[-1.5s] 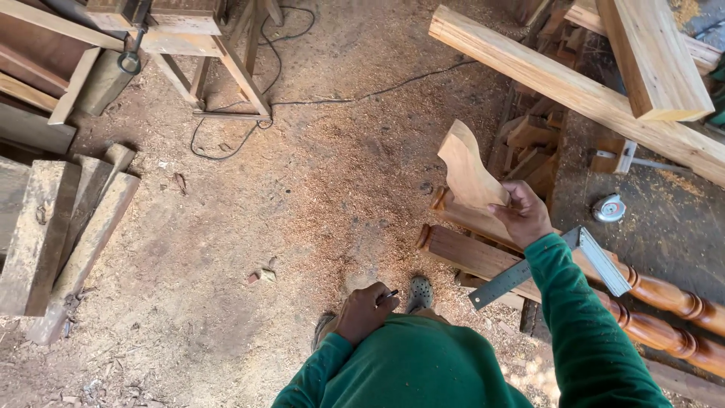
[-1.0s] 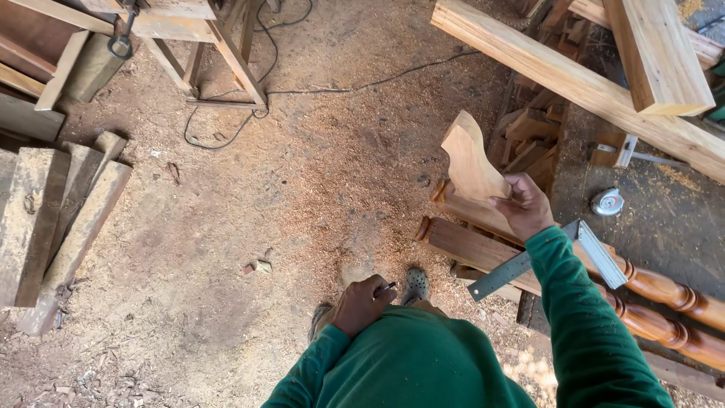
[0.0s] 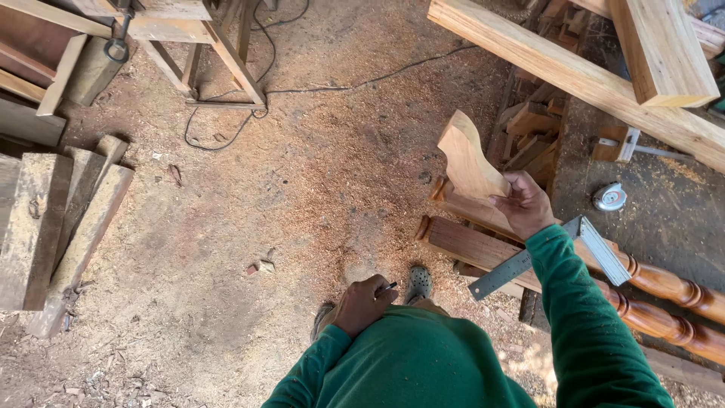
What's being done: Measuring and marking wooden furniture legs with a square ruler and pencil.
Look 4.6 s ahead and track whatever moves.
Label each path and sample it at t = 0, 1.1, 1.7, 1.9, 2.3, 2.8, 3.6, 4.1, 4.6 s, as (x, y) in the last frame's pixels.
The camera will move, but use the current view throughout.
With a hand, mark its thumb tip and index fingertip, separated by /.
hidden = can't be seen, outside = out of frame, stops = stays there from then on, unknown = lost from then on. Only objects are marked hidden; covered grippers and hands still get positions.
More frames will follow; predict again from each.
curved wooden piece: (470, 162) (472, 163) (471, 166) (470, 167) (469, 168) (467, 163) (467, 163) (468, 163) (484, 176)
metal try square: (522, 262) (522, 262) (522, 262) (522, 262) (522, 262) (517, 265) (478, 249) (513, 255) (481, 206)
marking pen: (386, 288) (377, 285) (394, 280) (427, 277) (463, 276) (466, 281) (420, 252) (483, 236) (497, 170)
left hand: (393, 293)/(385, 296) (383, 292)/(376, 290) (398, 295)/(394, 291) (435, 295)/(424, 278) (467, 297)/(458, 279) (473, 300)/(470, 293) (421, 271)/(438, 250) (487, 257)/(502, 259) (472, 163)/(481, 162)

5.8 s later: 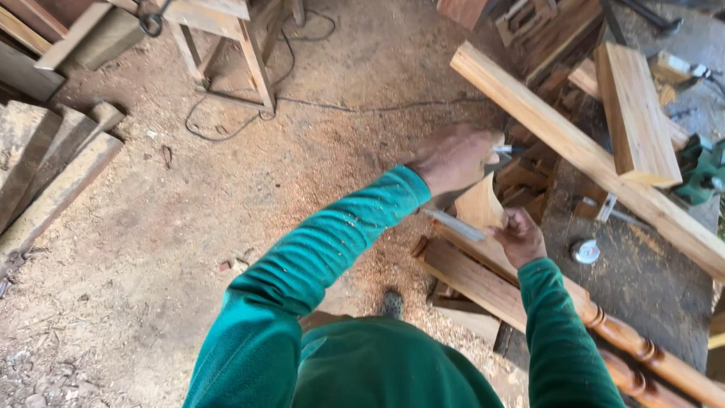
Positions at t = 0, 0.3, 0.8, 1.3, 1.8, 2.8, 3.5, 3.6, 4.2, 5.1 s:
curved wooden piece: (479, 202) (478, 202) (480, 201) (480, 200) (479, 202) (479, 204) (478, 204) (477, 201) (494, 192) (669, 289)
metal try square: (446, 206) (446, 201) (442, 201) (446, 198) (453, 197) (447, 200) (443, 200) (442, 199) (416, 226) (419, 258)
marking pen: (506, 150) (502, 148) (503, 148) (504, 147) (504, 149) (508, 153) (508, 156) (500, 153) (375, 189) (312, 230)
left hand: (486, 154)/(486, 156) (480, 153)/(483, 152) (489, 154)/(495, 146) (489, 151)/(495, 145) (484, 154)/(491, 149) (485, 156)/(492, 154) (483, 156)/(492, 154) (478, 157)/(488, 153) (397, 183)/(397, 191) (320, 218)/(326, 225)
right hand: (490, 231)/(499, 214) (489, 231)/(498, 214) (491, 231)/(499, 212) (491, 232)/(500, 213) (486, 231)/(495, 214) (486, 232)/(495, 212) (487, 234)/(496, 214) (486, 234)/(495, 215) (508, 237)/(521, 219) unknown

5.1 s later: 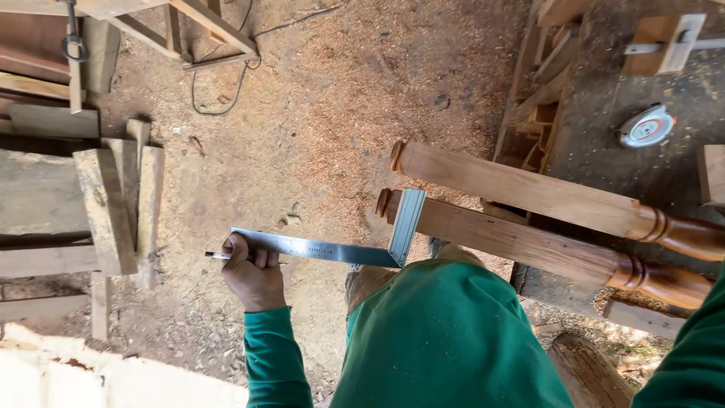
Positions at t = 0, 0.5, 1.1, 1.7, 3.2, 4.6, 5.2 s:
metal try square: (340, 253) (378, 255) (363, 258) (411, 275) (358, 195) (361, 243) (366, 250)
marking pen: (223, 256) hidden hidden (364, 280) hidden (350, 271) (354, 280)
turned wooden leg: (625, 272) (653, 280) (634, 270) (634, 270) (624, 274) (636, 278) (633, 275)
left hand: (233, 236)/(237, 245) (273, 214)/(277, 233) (325, 227)/(331, 218) (385, 290)/(382, 283) (378, 216)/(376, 200) (366, 259)/(379, 267) (365, 263)/(384, 275)

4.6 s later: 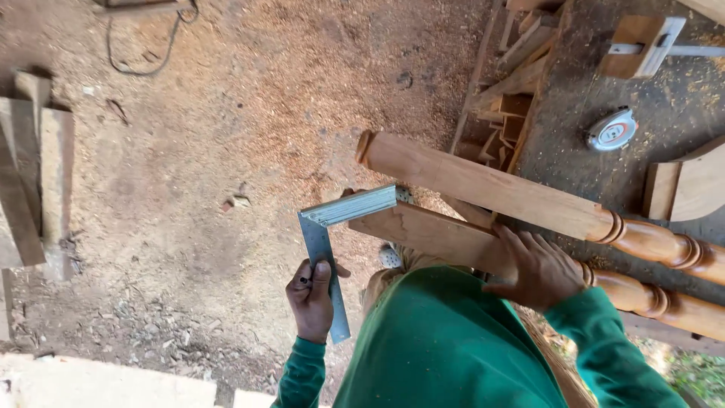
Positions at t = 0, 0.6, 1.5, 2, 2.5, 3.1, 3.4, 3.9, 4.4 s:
metal try square: (318, 247) (324, 252) (402, 246) (413, 246) (418, 243) (420, 244) (419, 248) (416, 262) (420, 244)
marking pen: (306, 280) (311, 287) (381, 272) (391, 272) (391, 278) (396, 272) (389, 277) (371, 279) (394, 256)
left hand: (324, 266)/(339, 274) (322, 267)/(343, 280) (397, 260)/(405, 284) (408, 265)/(417, 292) (416, 267)/(415, 288) (417, 263)/(412, 288) (403, 266)/(406, 277) (386, 272)/(383, 258) (403, 244)/(404, 232)
right hand: (488, 291)/(501, 224) (493, 268)/(500, 235) (458, 277)/(466, 235) (439, 274)/(436, 223) (438, 273)/(440, 223) (442, 268)/(443, 226) (441, 268)/(443, 225) (442, 275)/(443, 227) (442, 269)/(445, 220)

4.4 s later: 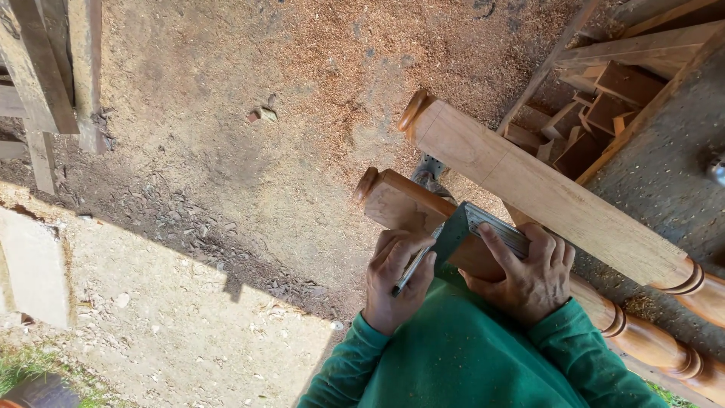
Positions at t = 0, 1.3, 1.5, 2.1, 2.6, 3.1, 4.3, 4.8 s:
metal try square: (447, 239) (450, 236) (445, 240) (397, 220) (390, 205) (395, 201) (377, 210) (310, 133)
marking pen: (415, 263) (417, 256) (404, 268) (336, 271) (336, 234) (345, 223) (327, 262) hidden
left hand: (429, 251)/(434, 239) (432, 244)/(439, 233) (421, 255)/(427, 249) (353, 260)/(349, 252) (356, 223)/(352, 210) (363, 213)/(358, 200) (354, 251)/(357, 258) (325, 173)/(317, 192)
right hand: (463, 270)/(485, 224) (463, 270)/(484, 222) (464, 271)/(484, 224) (428, 249)/(435, 197) (412, 236)/(422, 189) (413, 238)/(422, 189) (416, 260)/(440, 197) unknown

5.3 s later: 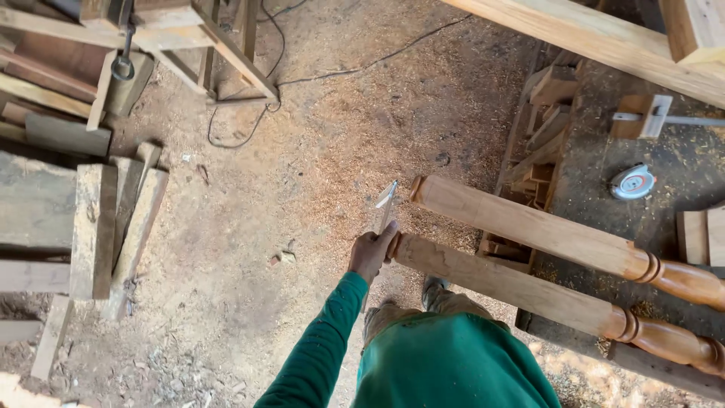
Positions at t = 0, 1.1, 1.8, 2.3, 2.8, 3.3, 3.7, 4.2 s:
metal try square: (384, 210) (367, 197) (382, 203) (376, 222) (405, 307) (446, 292) (467, 286) (466, 290)
marking pen: hidden hidden (378, 248) (381, 304) (385, 368) (432, 335) (450, 323) (448, 328)
turned wooden leg: (626, 325) (662, 316) (617, 270) (628, 320) (619, 374) (565, 381) stops
left hand: (397, 227)/(387, 250) (369, 234)/(363, 240) (402, 243)/(389, 240) (399, 260)/(391, 252) (412, 358)/(402, 355) (445, 328)/(442, 323) (463, 317)/(466, 317) (457, 321)/(462, 320)
right hand: (694, 261)/(715, 266) (711, 338)/outside unknown

